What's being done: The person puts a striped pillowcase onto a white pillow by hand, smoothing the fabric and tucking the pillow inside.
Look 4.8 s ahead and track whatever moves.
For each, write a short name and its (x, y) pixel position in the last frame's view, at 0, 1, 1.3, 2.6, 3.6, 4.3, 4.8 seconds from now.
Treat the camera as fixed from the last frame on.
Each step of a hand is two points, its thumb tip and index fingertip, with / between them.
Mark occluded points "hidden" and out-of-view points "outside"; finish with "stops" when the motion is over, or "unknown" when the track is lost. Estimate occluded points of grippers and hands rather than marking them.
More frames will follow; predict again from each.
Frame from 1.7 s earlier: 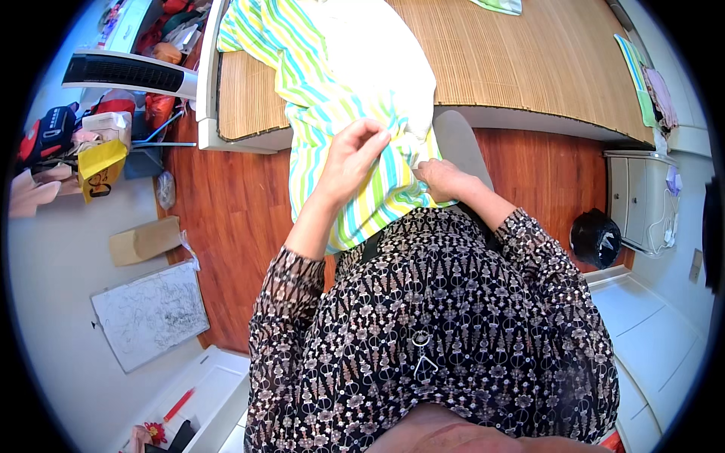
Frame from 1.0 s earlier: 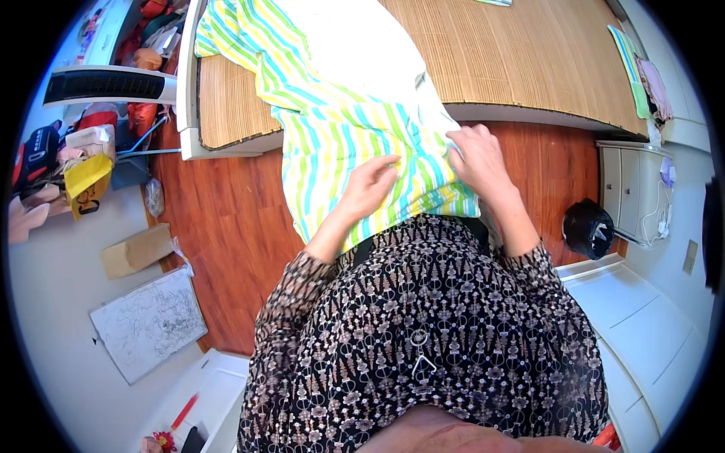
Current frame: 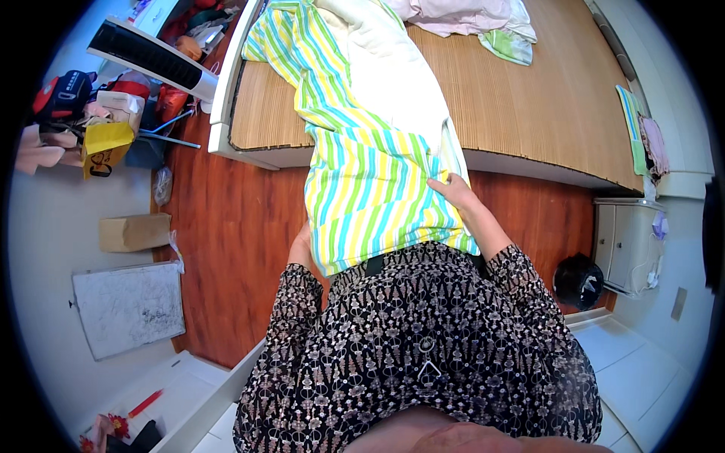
green, yellow and blue striped pillowcase: (362, 164) (402, 152) (412, 122) (475, 154) (386, 35) (421, 157) (417, 228)
thin white pillow: (397, 79) (424, 63) (415, 57) (392, 71) hidden hidden hidden
left hand: (326, 209)/(335, 209) (380, 212)/(381, 197) (450, 213)/(448, 196) (268, 75)/(271, 73) (107, 26)/(111, 28) (190, 211)/(198, 207) (79, 235)/(80, 219)
right hand: (429, 181)/(438, 179) (496, 169)/(501, 160) (408, 176)/(430, 171) (687, 238)/(685, 223) unknown

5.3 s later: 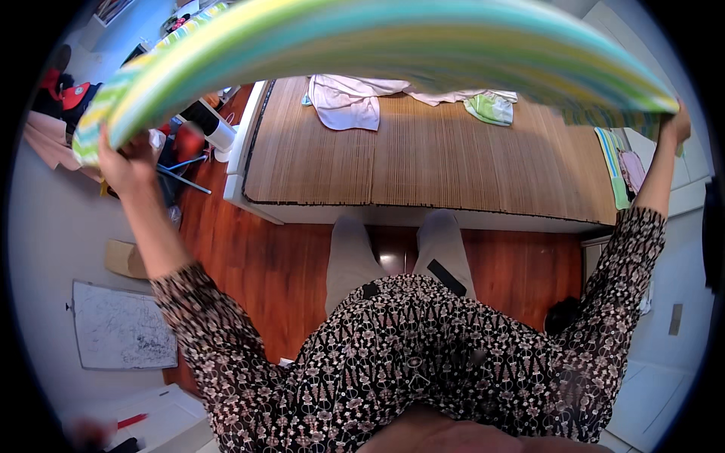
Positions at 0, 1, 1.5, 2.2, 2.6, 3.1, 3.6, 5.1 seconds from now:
green, yellow and blue striped pillowcase: (391, 45) (429, 186) (425, 184) (432, 223) (432, 225) (400, 211) (407, 203) (403, 205)
thin white pillow: hidden (387, 130) (386, 129) (394, 151) (391, 150) (400, 122) (408, 118) hidden
left hand: (113, 124)/(121, 110) (310, 243)/(303, 243) (328, 227)/(316, 228) (328, 268)/(339, 273) (318, 232)/(324, 236) (285, 179)/(291, 174) (329, 211)/(334, 200) (262, 268)/(265, 264)

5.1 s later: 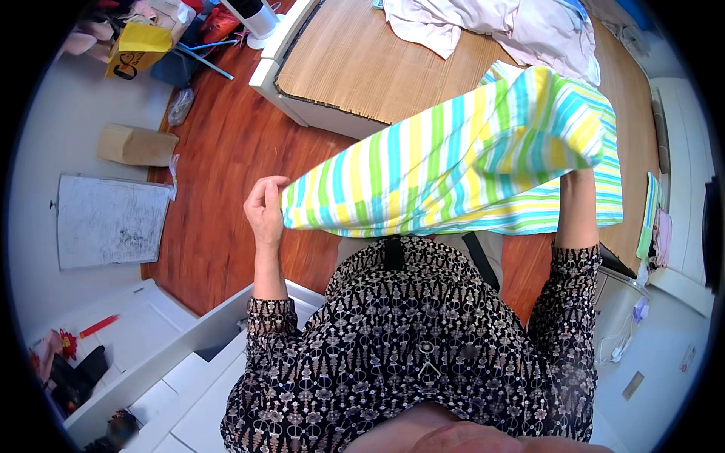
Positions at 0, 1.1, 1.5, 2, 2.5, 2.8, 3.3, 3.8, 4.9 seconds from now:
green, yellow and blue striped pillowcase: (464, 164) (485, 165) (488, 190) (520, 194) (469, 190) (465, 188) (492, 183) (458, 183) (444, 155)
thin white pillow: hidden (539, 84) (534, 116) (533, 146) (547, 159) (552, 160) (574, 165) (541, 151) hidden
left hand: (281, 181)/(284, 177) (311, 181)/(313, 176) (357, 140)/(368, 133) (506, 157)/(492, 166) (475, 145)/(478, 164) (425, 143)/(429, 159) (357, 161)/(348, 140) (77, 236)/(74, 210) (271, 203)/(268, 213)
right hand: (546, 96)/(540, 80) (586, 138)/(577, 127) (469, 181)/(456, 150) (431, 230)/(408, 197) (426, 147)/(407, 129) (411, 154)/(396, 131) (382, 156)/(374, 134) (554, 150)/(557, 139) (539, 228)/(527, 222)

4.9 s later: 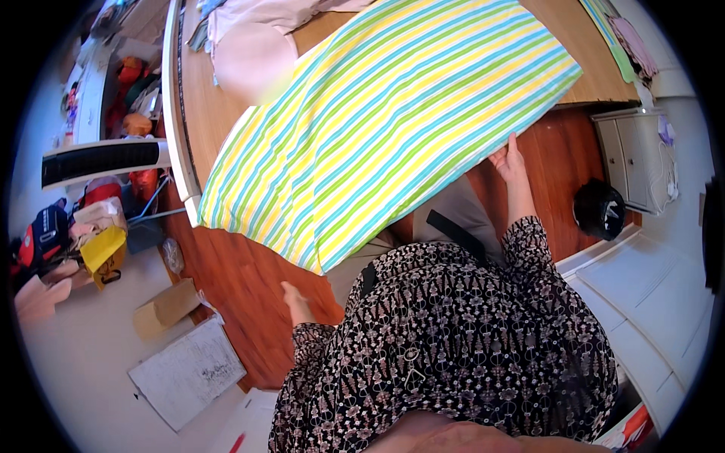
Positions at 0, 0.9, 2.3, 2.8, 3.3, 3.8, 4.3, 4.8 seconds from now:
green, yellow and blue striped pillowcase: (385, 130) (375, 105) (381, 231) (315, 75) (351, 70) (356, 82) (362, 72) (344, 87)
thin white pillow: hidden hidden hidden hidden (489, 96) (489, 121) (477, 98) (429, 98)
left hand: (281, 278)/(287, 284) (238, 268)/(244, 257) (150, 340)/(151, 322) (80, 213)/(83, 199) (250, 210)/(257, 211) (244, 199)/(251, 194) (210, 193)/(217, 186) (157, 236)/(160, 220)
right hand: (509, 131)/(496, 132) (512, 75)/(509, 75) (679, 102)/(655, 79) unknown

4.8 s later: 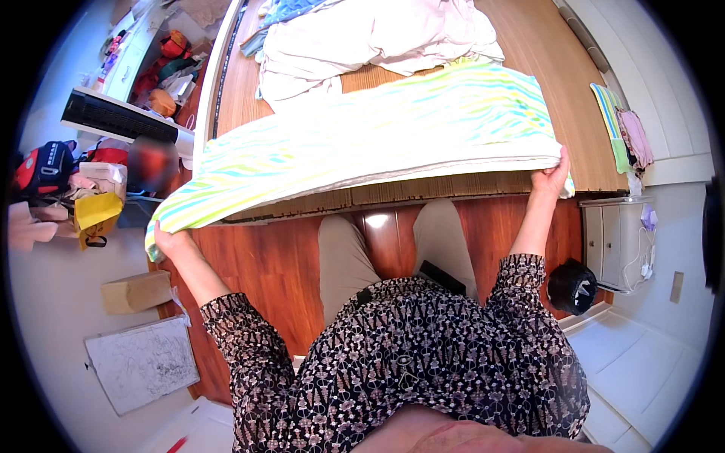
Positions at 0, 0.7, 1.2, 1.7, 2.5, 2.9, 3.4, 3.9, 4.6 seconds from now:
green, yellow and blue striped pillowcase: (379, 134) (373, 184) (356, 189) (377, 170) (399, 177) (406, 173) (389, 188) (429, 175) (471, 154)
thin white pillow: (453, 162) (444, 213) (491, 190) (433, 191) (407, 230) (392, 252) (379, 257) (535, 218) (444, 203)
left hand: (160, 214)/(167, 200) (185, 276)/(190, 267) (223, 282)/(223, 274) (274, 257)/(277, 255) (322, 248)/(330, 250) (332, 247)/(342, 247) (305, 270)/(319, 264) (355, 271)/(333, 252) (284, 214)/(274, 208)
right hand: (565, 147)/(557, 143) (563, 169)/(560, 167) (613, 131)/(612, 137) (534, 74)/(532, 56) (340, 262)/(324, 238) (343, 250)/(327, 236) (323, 262)/(316, 253) (391, 262)/(373, 246) (501, 195)/(499, 181)

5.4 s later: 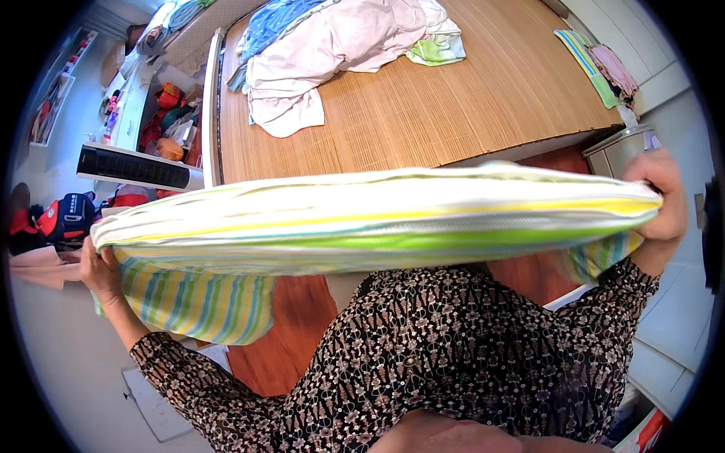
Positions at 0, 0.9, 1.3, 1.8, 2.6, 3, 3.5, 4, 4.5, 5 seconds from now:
green, yellow and blue striped pillowcase: (374, 236) (383, 211) (392, 226) (414, 217) (446, 191) (444, 188) (445, 199) (416, 170) (406, 183) (402, 192)
thin white pillow: (362, 202) (361, 200) (360, 199) (389, 206) (369, 200) (376, 191) (376, 189) (370, 188) (349, 194) (365, 189)
left hand: (100, 241)/(91, 231) (361, 183)/(342, 146) (394, 246)/(387, 227) (352, 225)/(348, 209) (457, 237)/(469, 210) (445, 236)/(466, 215) (470, 224)/(487, 188) (464, 151)/(458, 127) (458, 164)/(469, 141) (447, 215)/(460, 192)
right hand: (627, 217)/(626, 180) (363, 178)/(365, 167) (475, 143)/(480, 149) (541, 202)/(519, 186) (546, 231)/(552, 187) (531, 235)/(542, 191) (503, 170)/(521, 117) (442, 183)/(457, 187) (468, 229)/(483, 199) (526, 160)/(513, 149)

